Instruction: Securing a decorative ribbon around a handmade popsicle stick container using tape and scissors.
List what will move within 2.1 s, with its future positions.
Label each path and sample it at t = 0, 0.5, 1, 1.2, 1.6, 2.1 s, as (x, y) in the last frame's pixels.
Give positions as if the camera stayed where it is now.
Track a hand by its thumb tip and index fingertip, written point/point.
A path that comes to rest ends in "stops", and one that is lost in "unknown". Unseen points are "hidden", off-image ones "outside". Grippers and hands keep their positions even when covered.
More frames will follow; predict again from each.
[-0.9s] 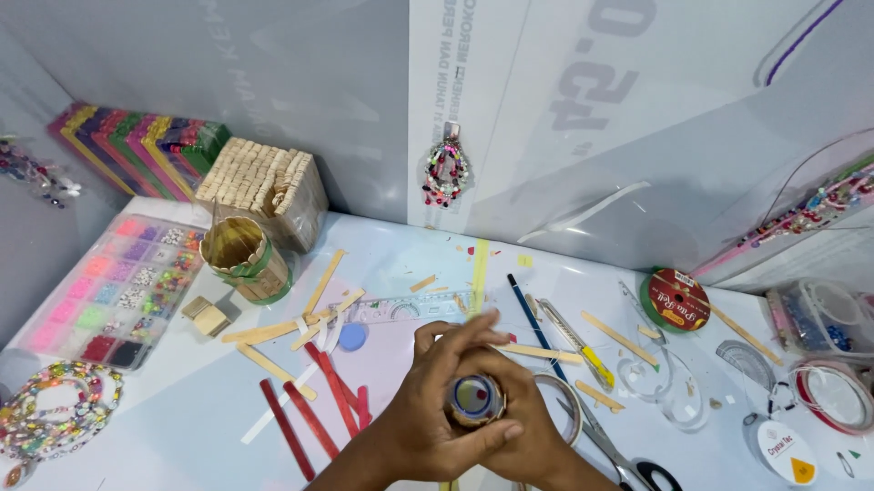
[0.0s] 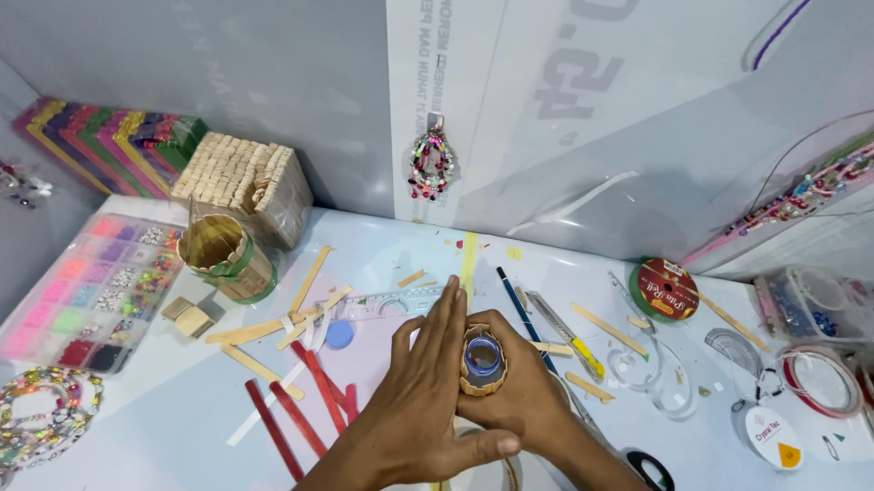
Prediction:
popsicle stick container with blue bottle neck: (482, 363) (451, 318) (457, 334) stops
yellow tape roll: (485, 476) (485, 476) (485, 476) (515, 457) (531, 434) (563, 465)
left hand: (521, 444)/(463, 294) (447, 362)/(432, 353) (460, 453)/(449, 446) (487, 421)/(483, 426) (503, 418)/(484, 414) (529, 472)/(539, 427)
right hand: (443, 391)/(455, 336) (422, 355)/(437, 283) (450, 377)/(469, 263) (520, 341)/(524, 288) (560, 448)/(568, 478) (604, 464)/(594, 468)

